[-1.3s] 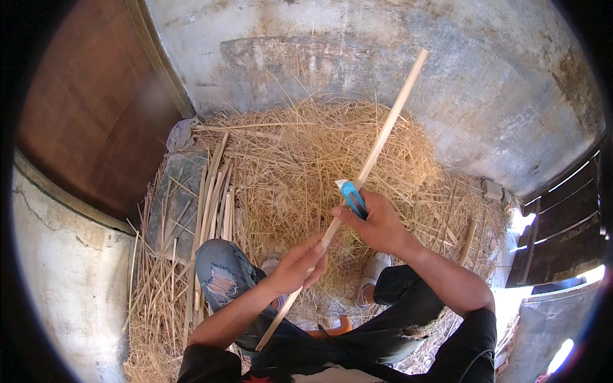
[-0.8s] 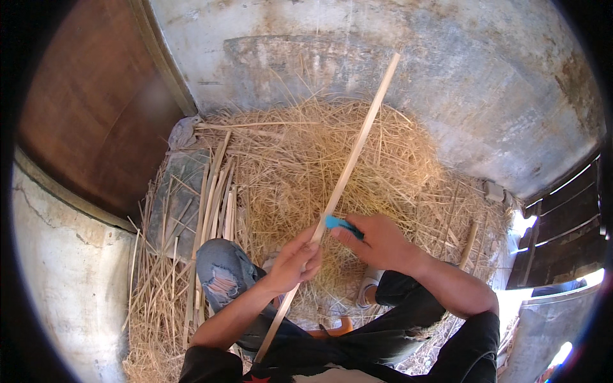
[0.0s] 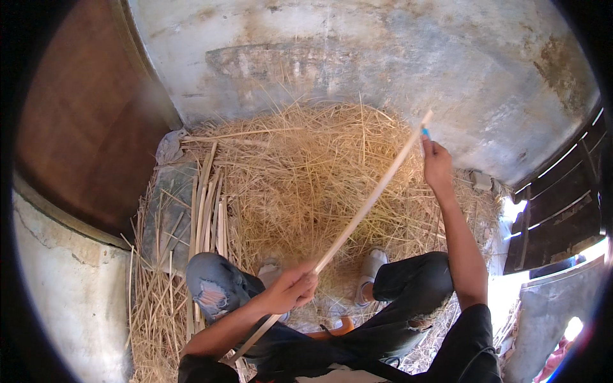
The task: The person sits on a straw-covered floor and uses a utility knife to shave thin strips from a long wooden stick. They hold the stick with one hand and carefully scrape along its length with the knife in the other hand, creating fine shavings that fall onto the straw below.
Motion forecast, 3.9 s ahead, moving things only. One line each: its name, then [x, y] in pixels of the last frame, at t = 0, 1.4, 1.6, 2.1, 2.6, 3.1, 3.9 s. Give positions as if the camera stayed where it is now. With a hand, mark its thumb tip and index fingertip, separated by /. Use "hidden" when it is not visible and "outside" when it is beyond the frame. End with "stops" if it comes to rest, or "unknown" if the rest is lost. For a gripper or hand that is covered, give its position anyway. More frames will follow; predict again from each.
long flat wooden stick: [345, 236] [308, 218] [314, 225] [314, 234] [320, 226] [327, 242] [322, 237]
blue utility knife: [426, 137] [328, 211] [365, 163] [433, 149] [339, 219] [411, 149] [367, 204]
left hand: [313, 278]/[325, 258] [307, 233]/[309, 210] [312, 246]/[315, 219] [295, 266]/[302, 243] [299, 256]/[310, 236] [298, 270]/[313, 254] [313, 266]/[314, 237]
right hand: [419, 139]/[421, 155] [321, 220]/[344, 214] [360, 172]/[375, 175] [427, 149]/[425, 165] [337, 225]/[351, 224] [400, 151]/[407, 169] [357, 209]/[370, 212]

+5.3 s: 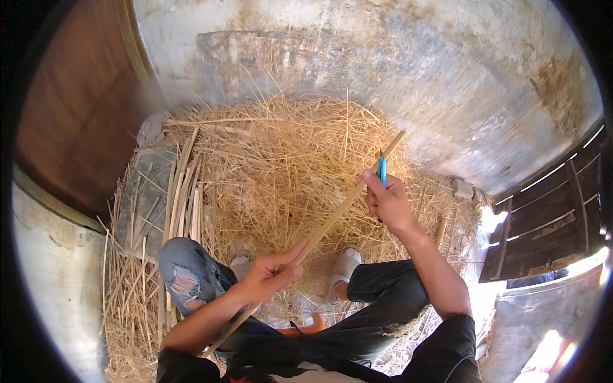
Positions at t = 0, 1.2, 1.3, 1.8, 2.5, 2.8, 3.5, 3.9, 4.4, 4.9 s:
long flat wooden stick: [315, 239] [331, 219] [327, 216] [317, 201] [309, 209] [304, 214] [319, 216] [323, 210] [317, 209] [315, 199]
blue utility knife: [382, 172] [397, 174] [384, 180] [334, 206] [347, 177] [331, 199] [341, 203] [344, 200] [324, 213] [350, 182]
left hand: [300, 273]/[304, 242] [280, 283]/[285, 260] [279, 281]/[283, 258] [282, 269]/[283, 242] [283, 265]/[284, 238] [286, 264]/[287, 238] [284, 253]/[287, 274] [238, 230]/[234, 211] [288, 266]/[291, 238] [277, 259]/[292, 246]
right hand: [368, 171]/[359, 185] [394, 172]/[393, 187] [383, 177]/[383, 191] [333, 202]/[341, 211] [329, 187]/[338, 192] [314, 209]/[327, 208] [321, 205]/[319, 210] [320, 206]/[325, 216] [305, 223]/[317, 224] [334, 184]/[344, 188]

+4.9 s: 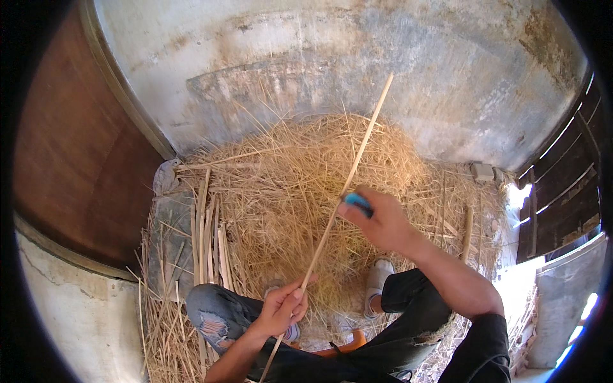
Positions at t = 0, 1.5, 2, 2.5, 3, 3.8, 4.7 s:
long flat wooden stick: [329, 225] [333, 231] [333, 230] [332, 227] [346, 221] [341, 223] [345, 218]
blue utility knife: [359, 203] [365, 198] [345, 239] [348, 231] [376, 194] [356, 224] [387, 202]
left hand: [301, 290]/[315, 274] [303, 291]/[317, 274] [303, 288]/[316, 271] [307, 291]/[315, 267] [309, 301]/[315, 271] stops
right hand: [342, 209]/[355, 209] [359, 202]/[366, 207] [338, 241]/[349, 247] [339, 233]/[348, 242] [370, 194]/[378, 208] [348, 228]/[358, 233] [367, 218]/[379, 216]

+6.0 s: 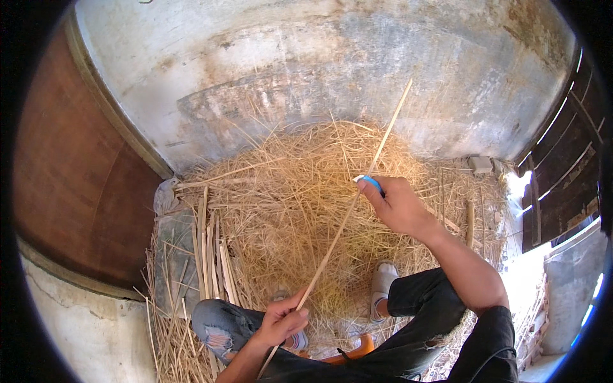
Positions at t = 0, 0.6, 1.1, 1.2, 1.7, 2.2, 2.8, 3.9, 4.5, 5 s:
long flat wooden stick: [341, 230] [341, 226] [334, 226] [332, 229] [332, 223] [335, 229] [327, 230] [333, 235] [332, 236] [318, 235]
blue utility knife: [372, 184] [375, 184] [349, 225] [357, 205] [334, 254] [364, 194] [344, 216] [350, 229] [345, 239] [329, 247]
left hand: [305, 313]/[310, 284] [303, 311]/[312, 286] [299, 311]/[308, 285] [300, 310]/[309, 284] [301, 305]/[309, 279] [302, 310]/[310, 283] [301, 307]/[312, 281] [310, 307]/[308, 281] [309, 302]/[307, 276] [302, 301]/[297, 273]
right hand: [362, 186]/[368, 193] [358, 194]/[371, 203] [341, 224]/[354, 227] [346, 209]/[359, 217] [324, 259]/[343, 261] [349, 201]/[358, 208] [334, 222]/[350, 229] [343, 224]/[361, 229] [333, 239]/[347, 241] [319, 250]/[335, 252]

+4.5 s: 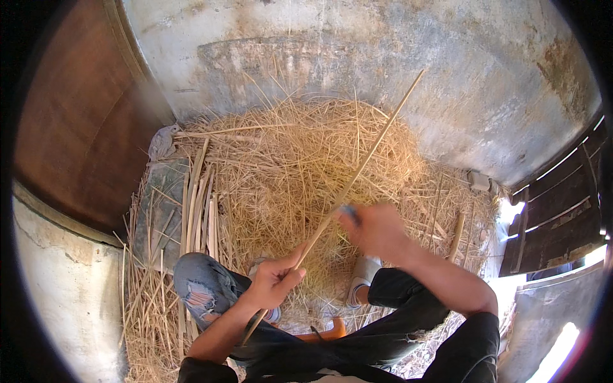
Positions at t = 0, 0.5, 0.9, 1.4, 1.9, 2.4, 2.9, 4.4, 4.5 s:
long flat wooden stick: [335, 209] [323, 205] [305, 199] [270, 248] [313, 259] [230, 230] [220, 294] [316, 325] [313, 332]
blue utility knife: [350, 214] [333, 219] [353, 235] [322, 303] [347, 343] [327, 333] [406, 299] [392, 216] [405, 202]
left hand: [300, 273]/[302, 245] [293, 270]/[293, 240] [283, 278]/[285, 247] [284, 322]/[265, 294] [294, 340]/[276, 317] [270, 314]/[263, 276] [279, 347]/[274, 334] [306, 343]/[311, 322] [306, 350]/[312, 329]
right hand: [339, 211]/[351, 217] [323, 220]/[336, 226] [328, 241]/[332, 223] [282, 306]/[287, 290] [306, 339]/[313, 334] [305, 355]/[313, 332] [398, 298]/[397, 290] [387, 219]/[391, 220] [407, 205]/[410, 205]

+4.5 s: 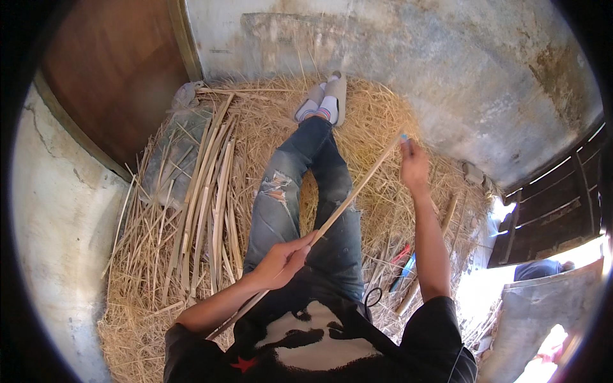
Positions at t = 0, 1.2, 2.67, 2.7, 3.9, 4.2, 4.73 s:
long flat wooden stick: [318, 235] [307, 226] [305, 217] [305, 216] [328, 187] [326, 183] [320, 181]
blue utility knife: [405, 141] [334, 210] [400, 149] [401, 149] [367, 173] [357, 180] [344, 211]
left hand: [308, 254]/[317, 234] [298, 243]/[304, 222] [272, 250]/[279, 230] [274, 249]/[280, 228] [300, 222]/[304, 201] stops
right hand: [406, 139]/[409, 148] [336, 210]/[342, 205] [389, 155]/[387, 161] [390, 155]/[387, 162] [330, 194]/[330, 204] [348, 185]/[344, 200] [329, 224]/[334, 227]

